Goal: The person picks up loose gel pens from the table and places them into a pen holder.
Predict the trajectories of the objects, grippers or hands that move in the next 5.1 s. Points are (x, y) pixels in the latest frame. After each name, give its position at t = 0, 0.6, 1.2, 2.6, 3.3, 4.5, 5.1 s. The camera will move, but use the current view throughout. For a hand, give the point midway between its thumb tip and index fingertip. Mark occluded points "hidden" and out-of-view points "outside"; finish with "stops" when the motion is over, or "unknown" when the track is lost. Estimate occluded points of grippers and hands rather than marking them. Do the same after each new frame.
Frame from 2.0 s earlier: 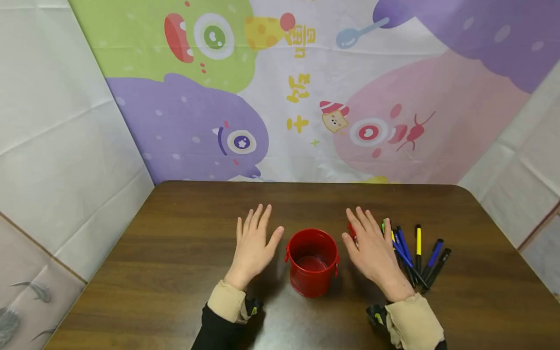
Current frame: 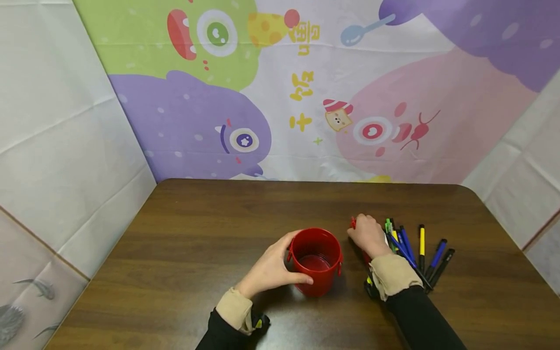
red gel pen: (361, 245) (362, 236) (356, 227) (346, 214) (331, 236) (326, 245) (310, 249)
right hand: (348, 226) (352, 210) (347, 200) (350, 193) (325, 214) (316, 225) (314, 226)

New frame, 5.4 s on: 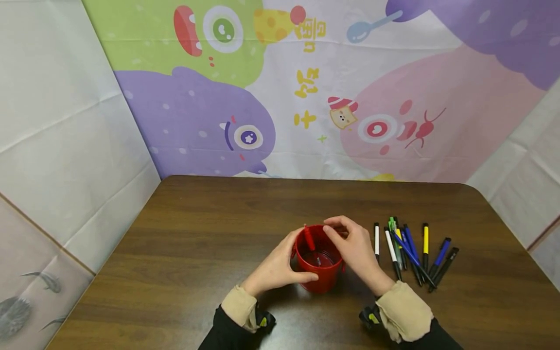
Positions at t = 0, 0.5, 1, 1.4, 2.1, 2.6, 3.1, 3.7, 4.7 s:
white pen with black grip: (377, 245) hidden hidden hidden (374, 245) (376, 246) (376, 245) (370, 233) (346, 215)
right hand: (319, 222) (337, 212) (353, 218) (362, 222) (368, 224) (367, 228) (366, 222) (363, 202) (343, 194)

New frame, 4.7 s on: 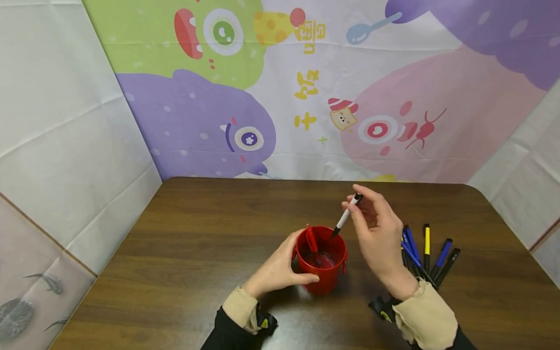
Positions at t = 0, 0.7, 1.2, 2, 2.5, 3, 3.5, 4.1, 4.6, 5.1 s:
white pen with black grip: (346, 216) (327, 244) (320, 248) stops
blue pen with black grip: (415, 261) (415, 261) (415, 261) (415, 261) (415, 261) hidden hidden (408, 248) (408, 248) (405, 239)
right hand: (343, 195) (318, 216) (309, 222) (309, 226) (326, 220) (362, 219) (386, 226) (390, 235) (390, 235) (390, 220)

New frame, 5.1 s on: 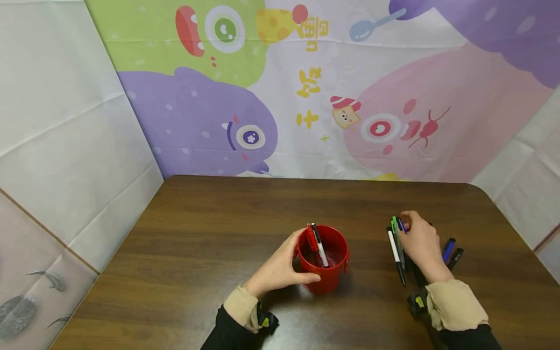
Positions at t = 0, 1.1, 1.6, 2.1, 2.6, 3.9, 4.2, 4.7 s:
blue pen with black grip: (408, 239) (375, 212) (350, 225) (333, 242) (327, 245) stops
right hand: (393, 219) (378, 187) (349, 199) (324, 216) (318, 225) (341, 214) (372, 205) (398, 219)

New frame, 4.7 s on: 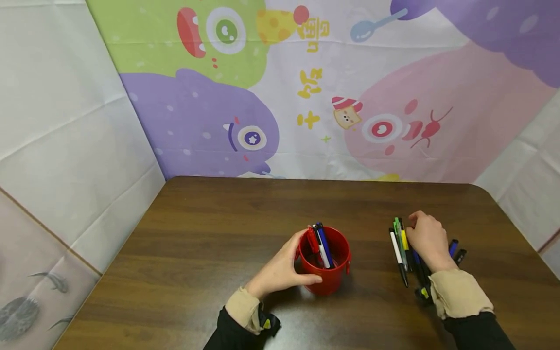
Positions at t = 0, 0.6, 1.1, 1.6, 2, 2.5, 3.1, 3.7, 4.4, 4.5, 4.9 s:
blue pen with black grip: (420, 250) (419, 248) (421, 249) (422, 249) (419, 233) (405, 214) (365, 212) (336, 237) (331, 241) stops
right hand: (400, 220) (408, 233) (406, 234) (409, 228) (408, 211) (394, 193) (362, 186) (327, 213) (320, 220) stops

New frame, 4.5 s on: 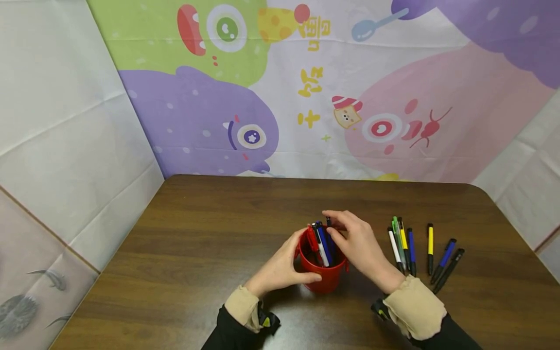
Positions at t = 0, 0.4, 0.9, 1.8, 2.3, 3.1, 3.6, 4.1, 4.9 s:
white pen with black grip: (397, 255) (397, 255) (397, 255) (397, 255) (397, 255) (394, 252) (394, 252) (391, 238) (377, 214)
right hand: (319, 220) (319, 220) (317, 220) (346, 223) (375, 214) (380, 234) (380, 234) (378, 216) (374, 186)

